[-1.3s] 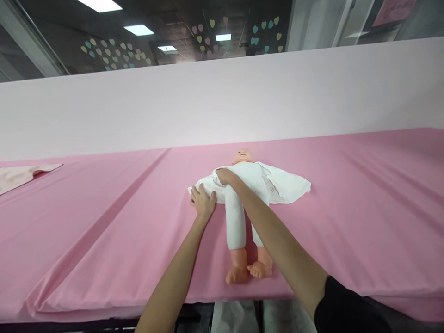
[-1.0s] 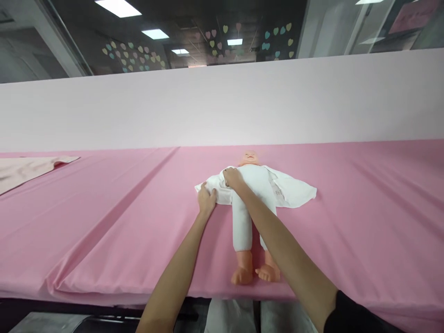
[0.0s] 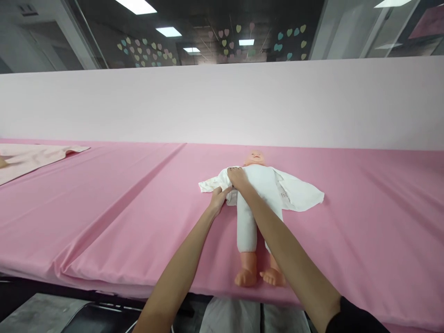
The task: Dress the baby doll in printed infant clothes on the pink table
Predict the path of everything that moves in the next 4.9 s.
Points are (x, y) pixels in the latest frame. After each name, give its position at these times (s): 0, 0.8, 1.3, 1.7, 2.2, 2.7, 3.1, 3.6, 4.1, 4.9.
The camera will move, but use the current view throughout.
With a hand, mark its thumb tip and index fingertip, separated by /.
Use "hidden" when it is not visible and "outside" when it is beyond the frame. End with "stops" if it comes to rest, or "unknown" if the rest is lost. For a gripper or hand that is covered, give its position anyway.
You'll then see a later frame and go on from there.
white printed infant shirt: (285, 190) (283, 189) (280, 186) (281, 187) (281, 189) (228, 198) (228, 204) (231, 199) (235, 197) (226, 195)
left hand: (233, 187)/(232, 187) (223, 184)/(226, 183) (223, 192)/(221, 181) (218, 192)/(214, 183) (217, 188)/(213, 182) (210, 184)/(208, 183) (221, 192)/(220, 185) (209, 188)/(203, 180) (230, 190)/(233, 184) (256, 197)/(251, 193)
right hand: (231, 174)/(230, 173) (226, 183)/(225, 183) (221, 183)/(222, 184) (217, 183)/(214, 181) (222, 183)/(222, 184) (226, 181)/(226, 182) (219, 188)/(222, 185) (271, 177)/(275, 178) (275, 175)/(269, 176) (278, 176)/(273, 177)

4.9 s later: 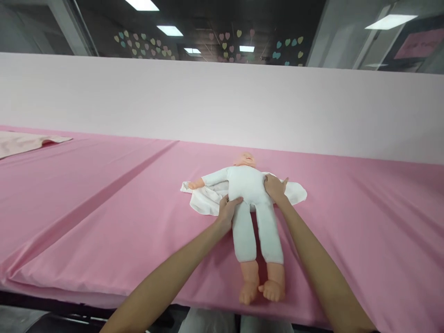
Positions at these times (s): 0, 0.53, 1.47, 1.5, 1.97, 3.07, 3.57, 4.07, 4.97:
baby doll with white cloth body: (249, 191) (241, 186) (214, 177) (213, 176) hidden (189, 172) stops
white printed infant shirt: (215, 196) (265, 192) (248, 197) (248, 197) (244, 194) (237, 203) outside hidden (270, 261)
left hand: (244, 198)/(240, 194) (231, 191)/(229, 183) unknown
right hand: (269, 179)/(264, 179) (270, 187)/(267, 187) (271, 193)/(271, 187) (271, 193)/(271, 187) (272, 192)/(271, 186) (274, 216)/(271, 217) unknown

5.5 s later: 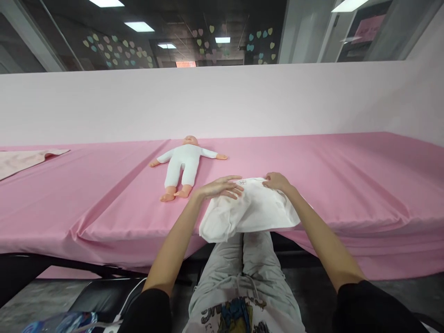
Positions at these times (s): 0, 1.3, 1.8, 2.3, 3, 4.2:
white printed infant shirt: (248, 208) (245, 220) (262, 295) (240, 245) (236, 257) (212, 257)
left hand: (236, 184)/(241, 179) (229, 191)/(217, 200) (240, 229)/(216, 236) (235, 241)/(233, 244) (236, 267)/(237, 249) (212, 234)/(212, 231)

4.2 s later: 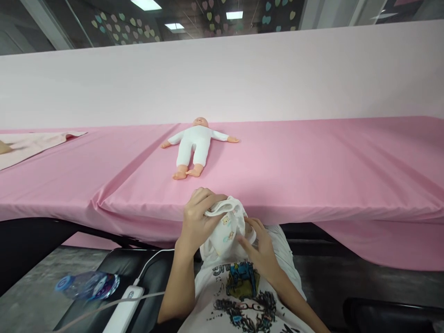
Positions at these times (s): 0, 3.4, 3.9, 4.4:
white printed infant shirt: (226, 229) (256, 252) (257, 253) (250, 247)
left hand: (228, 204)/(228, 202) (253, 233)/(251, 227) (254, 234)/(252, 227) (248, 232)/(242, 224)

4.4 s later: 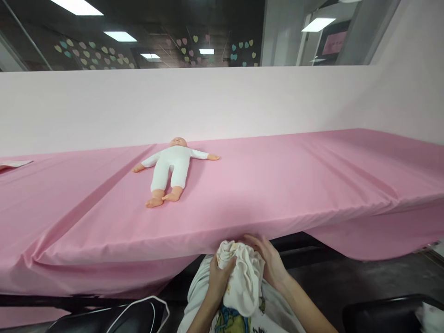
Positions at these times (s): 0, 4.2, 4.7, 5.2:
left hand: (238, 257)/(231, 248) (250, 268)/(251, 261) (249, 268)/(250, 260) (250, 269)/(251, 265)

